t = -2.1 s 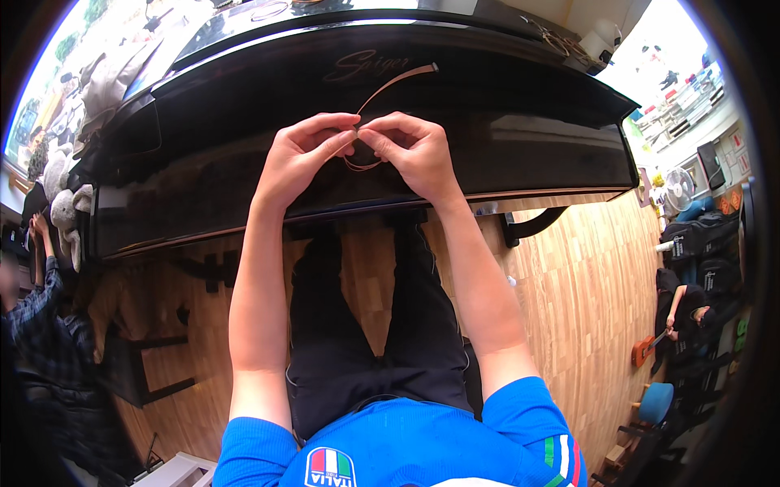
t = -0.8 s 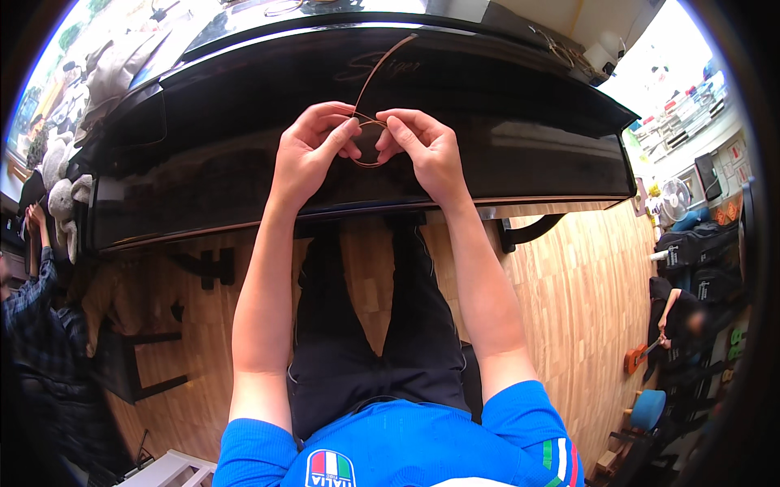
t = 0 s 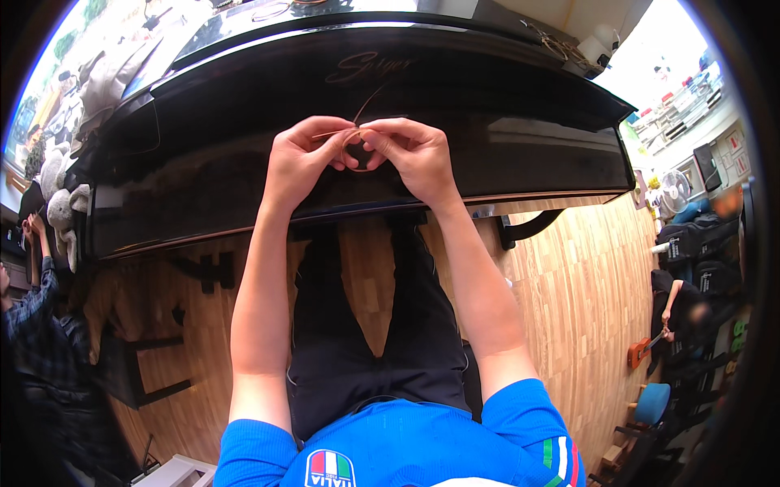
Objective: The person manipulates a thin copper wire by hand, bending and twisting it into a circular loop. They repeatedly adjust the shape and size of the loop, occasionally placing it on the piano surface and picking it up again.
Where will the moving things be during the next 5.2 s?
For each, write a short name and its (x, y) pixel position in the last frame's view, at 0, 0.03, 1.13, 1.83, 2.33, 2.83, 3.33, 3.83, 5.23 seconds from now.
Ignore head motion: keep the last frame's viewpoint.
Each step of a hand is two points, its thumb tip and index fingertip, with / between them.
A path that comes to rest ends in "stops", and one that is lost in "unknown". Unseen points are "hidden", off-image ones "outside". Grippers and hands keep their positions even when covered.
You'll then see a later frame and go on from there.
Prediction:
thin copper wire: (360, 131) (360, 130) (381, 108) (372, 106) (369, 112) (360, 121) (357, 120) (356, 114) (367, 135)
left hand: (347, 128)/(350, 120) (348, 131)/(354, 124) (334, 125)/(337, 109) (335, 121)/(333, 100) (347, 135)/(355, 121) (339, 126)/(353, 125) (346, 130)/(346, 118) (335, 121)/(339, 114) (299, 108)/(309, 93)
right hand: (371, 133)/(364, 125) (370, 134)/(363, 126) (401, 109)/(398, 111) (399, 111)/(392, 111) (389, 119)/(382, 107) (378, 135)/(369, 121) (372, 136)/(370, 110) (448, 107)/(396, 96) (396, 119)/(389, 116)

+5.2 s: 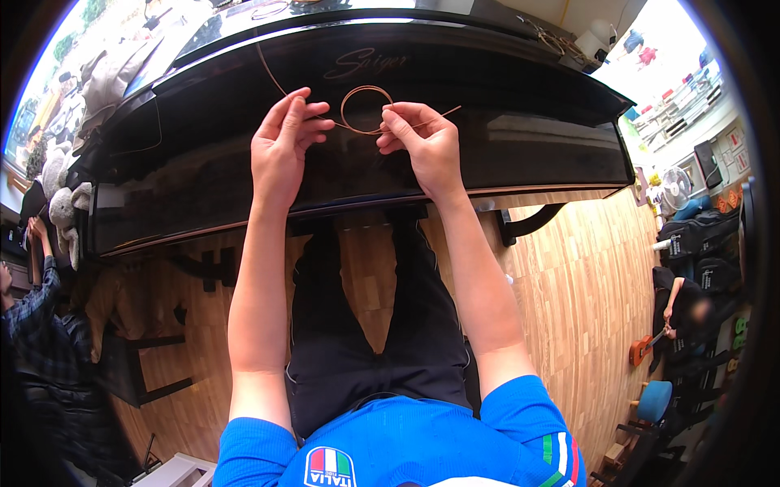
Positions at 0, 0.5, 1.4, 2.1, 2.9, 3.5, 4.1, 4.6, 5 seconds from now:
thin copper wire: (363, 129) (370, 137) (362, 173) (366, 160) (373, 81) (257, 145) (269, 360) (73, 290) (104, 259)
left hand: (296, 103)/(306, 90) (305, 104)/(317, 92) (357, 137)/(358, 125) (349, 129)/(355, 118) (315, 112)/(332, 104) (165, 297)/(229, 235) (155, 265)/(184, 277) (17, 302)/(20, 304) (26, 269)/(26, 256)
right hand: (391, 113)/(384, 110) (409, 102)/(395, 97) (371, 133)/(366, 130) (381, 121)/(376, 111) (426, 101)/(411, 101) (439, 97)/(419, 99) (388, 224)/(383, 228) outside outside

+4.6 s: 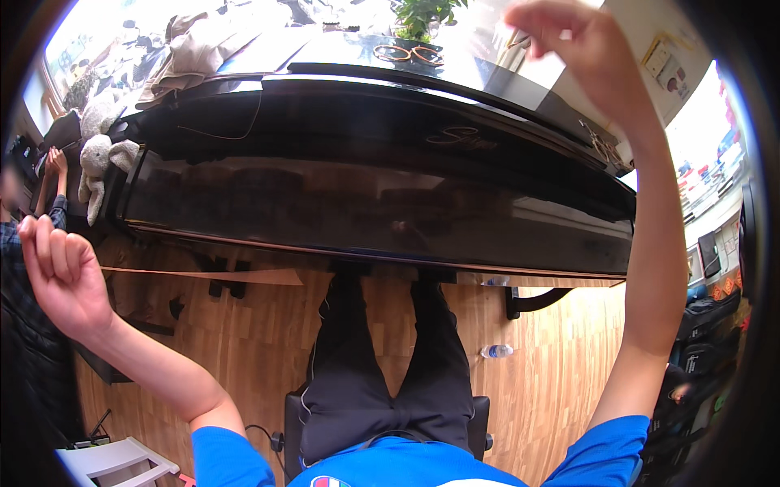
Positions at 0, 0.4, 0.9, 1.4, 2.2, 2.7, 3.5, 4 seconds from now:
thin copper wire: (158, 272) (177, 241) (241, 188) (275, 169) hidden hidden hidden hidden
left hand: (29, 234)/(33, 239) (54, 203)/(61, 189) (199, 81)/(224, 80) (258, 85)/(251, 87) (292, 90)/(270, 78) (284, 122)/(275, 117) (301, 156)/(288, 155) (296, 156)/(284, 157)
right hand: (520, 17)/(511, 17) outside (379, 23)/(388, 20) (448, 65)/(448, 54) (465, 176)/(471, 161) (474, 169)/(477, 163) (502, 280)/(496, 279) (535, 446)/(486, 404)

